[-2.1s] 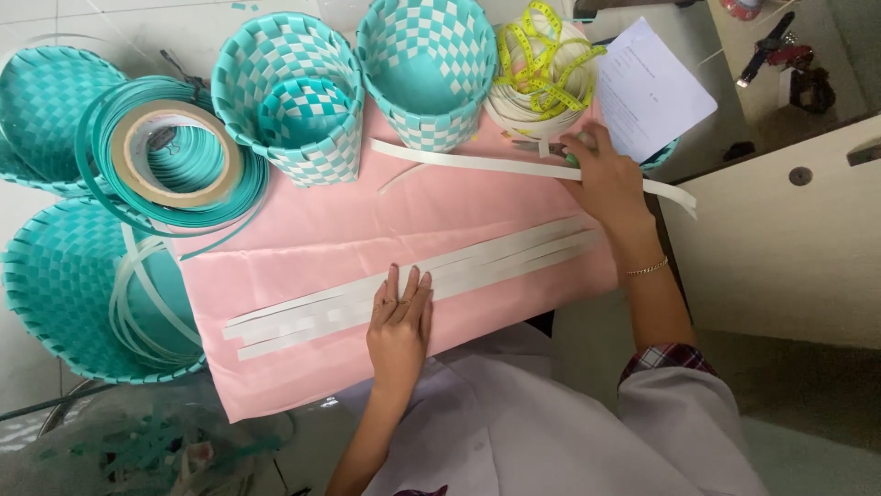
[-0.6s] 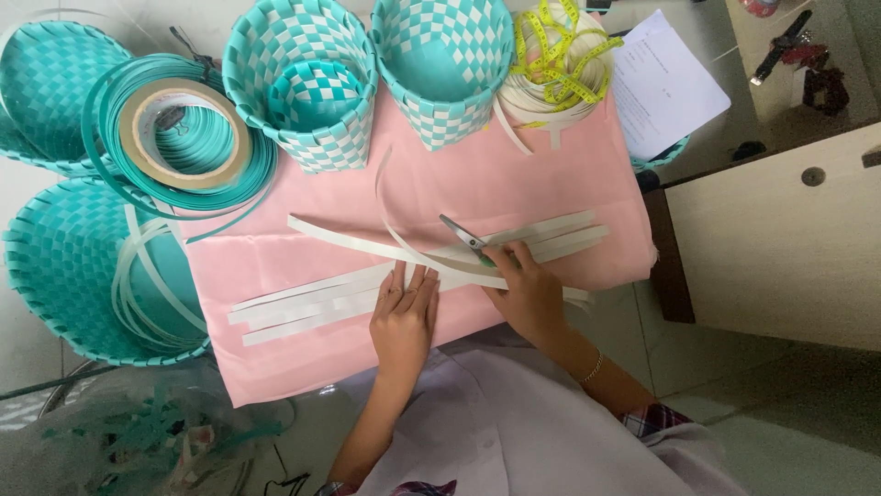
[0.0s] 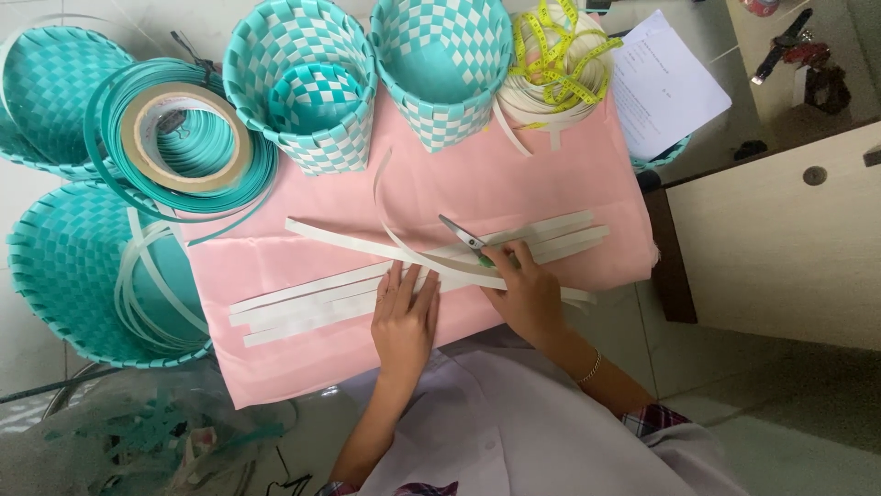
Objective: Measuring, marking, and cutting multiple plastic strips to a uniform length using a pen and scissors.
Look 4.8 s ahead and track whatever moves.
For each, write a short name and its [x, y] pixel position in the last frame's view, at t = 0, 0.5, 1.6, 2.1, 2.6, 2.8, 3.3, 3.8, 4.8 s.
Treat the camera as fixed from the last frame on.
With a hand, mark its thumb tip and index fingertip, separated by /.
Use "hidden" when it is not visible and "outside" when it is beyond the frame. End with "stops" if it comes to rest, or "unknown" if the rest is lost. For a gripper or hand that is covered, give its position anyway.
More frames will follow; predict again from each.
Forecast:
white plastic strip: [440, 265] [441, 264] [438, 263] [456, 258] [508, 281] [557, 293] [537, 204] [445, 166] [436, 199]
white plastic strip: [452, 271] [452, 272] [452, 270] [478, 266] [518, 279] [565, 293] [539, 205] [446, 173] [433, 210]
left hand: [434, 284]/[437, 273] [435, 283]/[435, 268] [435, 282]/[429, 266] [468, 443]/[502, 438] [499, 404]/[534, 365] [517, 325]/[526, 263] [465, 214]/[481, 197] [391, 178]/[385, 172] [388, 214]/[373, 207]
right hand: [484, 282]/[484, 253] [485, 280]/[486, 252] [484, 279]/[489, 241] [498, 280]/[519, 261] [561, 280]/[564, 270] [600, 297]/[604, 297] [584, 202]/[591, 198] [498, 153]/[502, 153] [471, 201]/[478, 187]

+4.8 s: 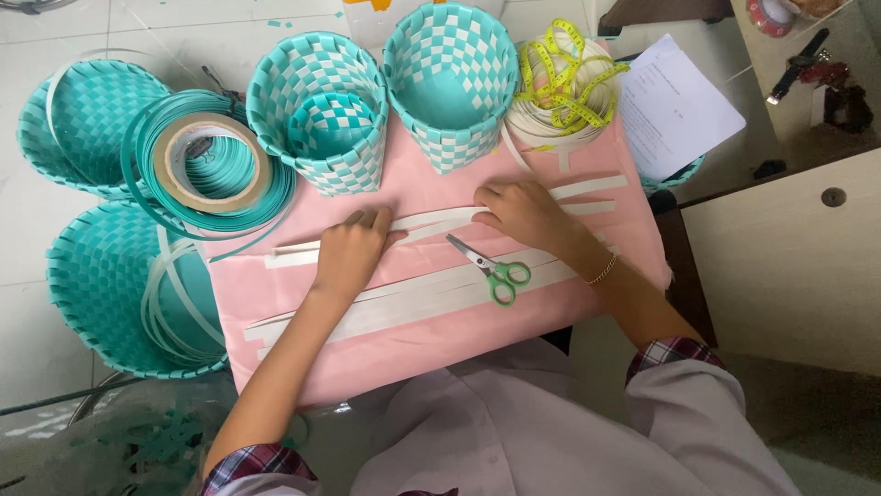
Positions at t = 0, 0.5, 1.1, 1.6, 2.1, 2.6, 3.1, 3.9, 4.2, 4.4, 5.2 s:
white plastic strip: [443, 216] [451, 228] [456, 245] [455, 249] [455, 231] [446, 226] [449, 235] [454, 233] [456, 229] [458, 229] [461, 235]
white plastic strip: [440, 227] [440, 244] [445, 263] stops
left hand: [397, 231]/[383, 223] [405, 249]/[389, 237] [409, 265]/[396, 249] [408, 271]/[398, 253] [403, 244]/[395, 238] [396, 243]/[392, 233] [399, 255]/[394, 247] [411, 255]/[410, 244] [410, 251]/[413, 239] [410, 251]/[413, 244] [418, 253]/[418, 244]
right hand: [477, 219]/[484, 205] [480, 226]/[490, 214] [487, 242]/[497, 233] [488, 250]/[498, 239] [493, 227]/[498, 219] [484, 214]/[474, 210] [486, 221]/[476, 214] [487, 220]/[481, 218] [487, 213]/[483, 215] [487, 212]/[486, 216] [498, 253]/[496, 238]

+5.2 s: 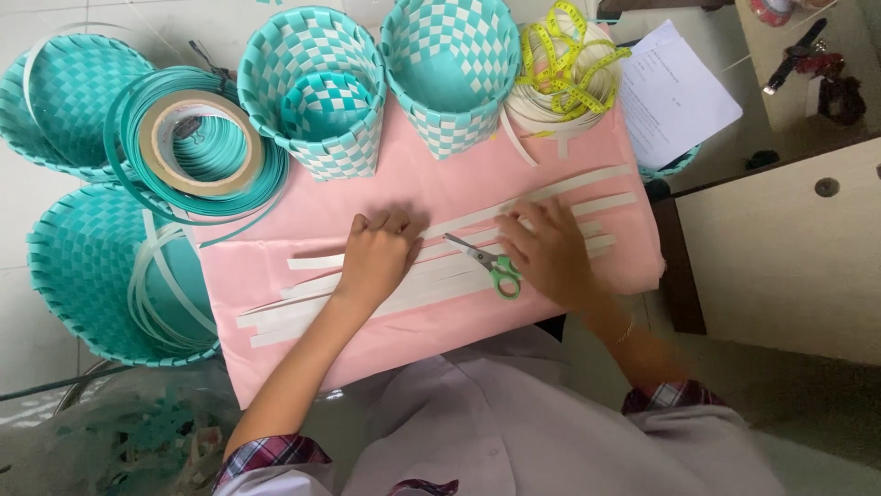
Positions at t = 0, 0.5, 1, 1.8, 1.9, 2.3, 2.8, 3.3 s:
white plastic strip: [460, 222] [462, 230] [458, 236] [455, 237] [455, 237] [453, 239] stops
left hand: [416, 241]/[415, 231] [430, 246]/[426, 228] [432, 255]/[431, 238] [437, 256]/[434, 244] [436, 255]/[434, 245] [433, 255]/[431, 247] [430, 255]/[428, 254] [428, 256]/[424, 254]
right hand: [498, 240]/[496, 225] [488, 282]/[485, 257] [506, 281]/[498, 249] [497, 281]/[490, 243] [498, 280]/[490, 240] [494, 279]/[484, 240] [496, 278]/[485, 242] [506, 279]/[499, 257]

